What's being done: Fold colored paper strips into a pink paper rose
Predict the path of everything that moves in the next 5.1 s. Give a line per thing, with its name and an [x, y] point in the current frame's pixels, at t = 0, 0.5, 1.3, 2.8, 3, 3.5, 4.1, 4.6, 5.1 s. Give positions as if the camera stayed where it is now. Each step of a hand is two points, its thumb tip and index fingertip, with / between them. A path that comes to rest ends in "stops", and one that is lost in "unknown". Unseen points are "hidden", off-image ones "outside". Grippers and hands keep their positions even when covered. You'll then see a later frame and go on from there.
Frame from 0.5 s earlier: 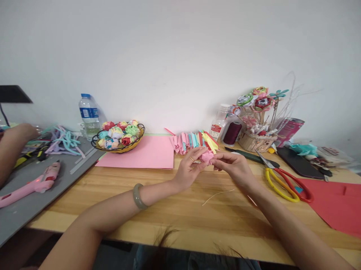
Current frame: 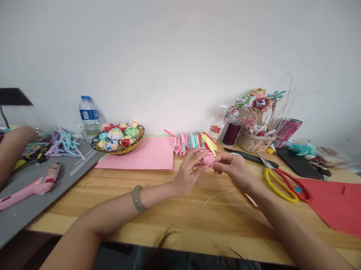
pink paper rose: [208, 160] [208, 159] [206, 162] [203, 158] stops
left hand: [206, 167]/[210, 152] [207, 167]/[210, 151] [209, 166]/[207, 148] [207, 162]/[206, 150] [204, 159]/[204, 149] [209, 164]/[206, 151] [206, 160]/[202, 151] [207, 163]/[206, 151] [206, 161]/[204, 148]
right hand: [209, 164]/[212, 167] [211, 164]/[211, 166] [208, 169]/[213, 171] [209, 164]/[209, 168] [214, 161]/[208, 160] [213, 162]/[209, 163] [214, 160]/[211, 159] [213, 161]/[210, 162] [218, 159]/[214, 156]

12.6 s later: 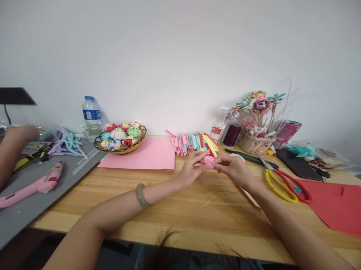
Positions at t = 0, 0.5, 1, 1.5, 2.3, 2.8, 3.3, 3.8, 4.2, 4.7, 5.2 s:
pink paper rose: [208, 161] [207, 161] [207, 161] [203, 160] [203, 160] [201, 158] [202, 164] [201, 168] [206, 160] stops
left hand: [210, 166]/[210, 151] [209, 163]/[209, 149] [209, 165]/[208, 151] [207, 159]/[206, 151] [210, 164]/[205, 152] [202, 157]/[200, 151] [197, 152]/[212, 157] [196, 151]/[204, 169] [203, 158]/[207, 153] [209, 165]/[206, 150] [211, 167]/[208, 151]
right hand: [210, 164]/[214, 169] [210, 164]/[211, 166] [211, 164]/[211, 167] [209, 163]/[208, 162] [214, 163]/[211, 163] [215, 162]/[211, 161] [219, 157]/[213, 156] [210, 166]/[205, 163] [219, 157]/[217, 157] [216, 161]/[211, 162] [211, 162]/[211, 167]

